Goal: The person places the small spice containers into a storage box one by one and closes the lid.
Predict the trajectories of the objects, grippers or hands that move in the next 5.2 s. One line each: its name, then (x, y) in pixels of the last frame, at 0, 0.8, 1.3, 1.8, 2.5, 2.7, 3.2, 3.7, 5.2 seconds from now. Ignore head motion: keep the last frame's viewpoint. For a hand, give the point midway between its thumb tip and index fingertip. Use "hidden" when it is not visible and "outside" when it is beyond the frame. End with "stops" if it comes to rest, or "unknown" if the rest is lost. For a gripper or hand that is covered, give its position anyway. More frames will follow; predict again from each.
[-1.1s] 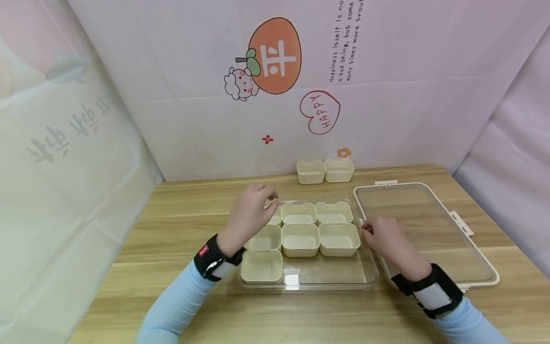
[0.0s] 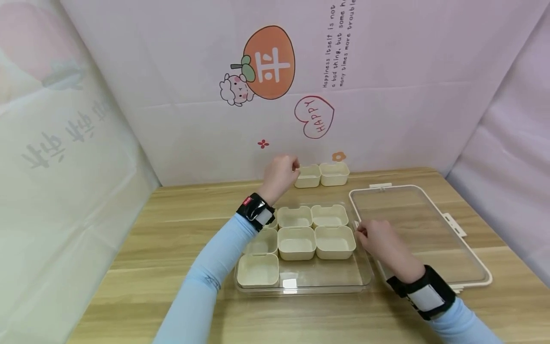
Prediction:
small cream spice container: (308, 176) (308, 176) (308, 176) (307, 176) (305, 177) (304, 177) (302, 177) (298, 176) (295, 193)
left hand: (303, 171) (302, 169) (305, 175) (305, 178) (303, 177) (304, 176) (301, 174) (295, 177) (285, 201)

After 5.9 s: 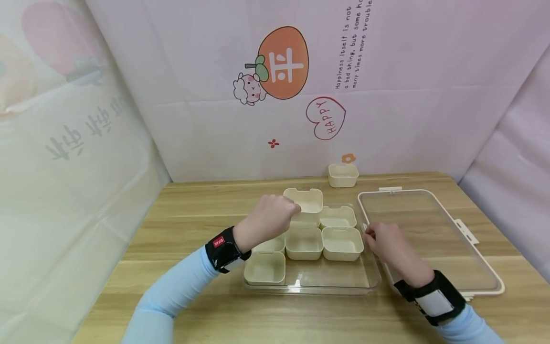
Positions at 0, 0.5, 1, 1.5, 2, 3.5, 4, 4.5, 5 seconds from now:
small cream spice container: (304, 204) (305, 217) (307, 234) (309, 247) (311, 259) (313, 267) stops
left hand: (289, 214) (287, 226) (289, 245) (289, 260) (290, 270) (297, 278) (298, 280) stops

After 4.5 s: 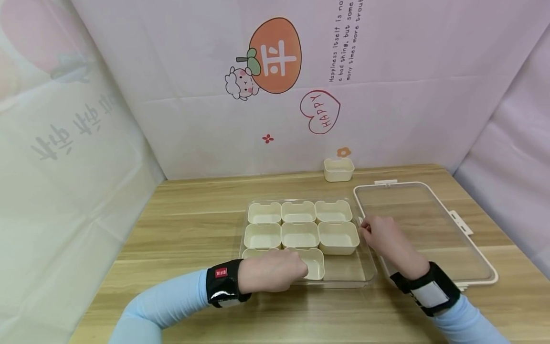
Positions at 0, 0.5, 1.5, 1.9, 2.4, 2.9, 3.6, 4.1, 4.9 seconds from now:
left hand: (295, 278) (297, 277) (313, 250) (331, 208) (341, 177) (339, 171) (339, 168) stops

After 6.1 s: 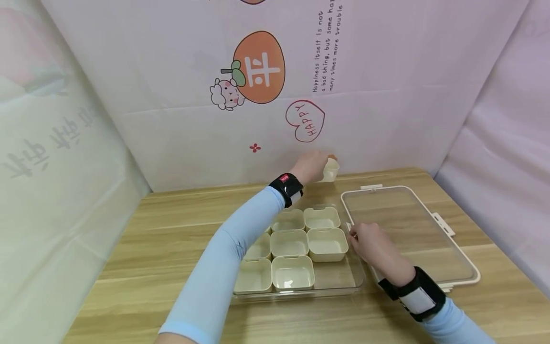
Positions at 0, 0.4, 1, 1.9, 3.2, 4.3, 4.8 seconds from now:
small cream spice container: (327, 170) (328, 168) (330, 178) (326, 209) (337, 255) (342, 267) (340, 269)
left hand: (328, 167) (322, 171) (321, 184) (311, 214) (320, 266) (330, 282) (332, 287)

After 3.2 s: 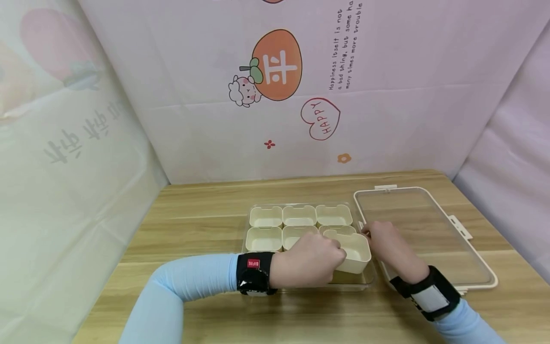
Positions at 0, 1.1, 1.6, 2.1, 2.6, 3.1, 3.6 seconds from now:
small cream spice container: (349, 252) (353, 264) (352, 267) (350, 267) stops
left hand: (332, 262) (341, 278) (342, 283) (340, 286) (335, 288) (313, 246) (262, 218)
right hand: (369, 238) (367, 238) (366, 238) (367, 237) (366, 237) (381, 224) (404, 219)

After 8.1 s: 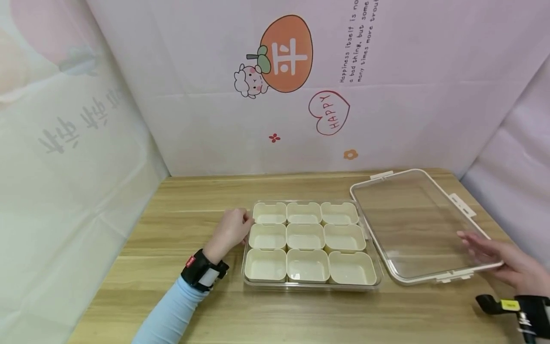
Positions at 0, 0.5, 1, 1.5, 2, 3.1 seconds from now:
clear box lid with cream rim: (420, 226) (416, 219) (415, 216) (418, 210) (412, 205) (371, 207)
right hand: (475, 237) (477, 226) (471, 224) (478, 217) (476, 208) (423, 186)

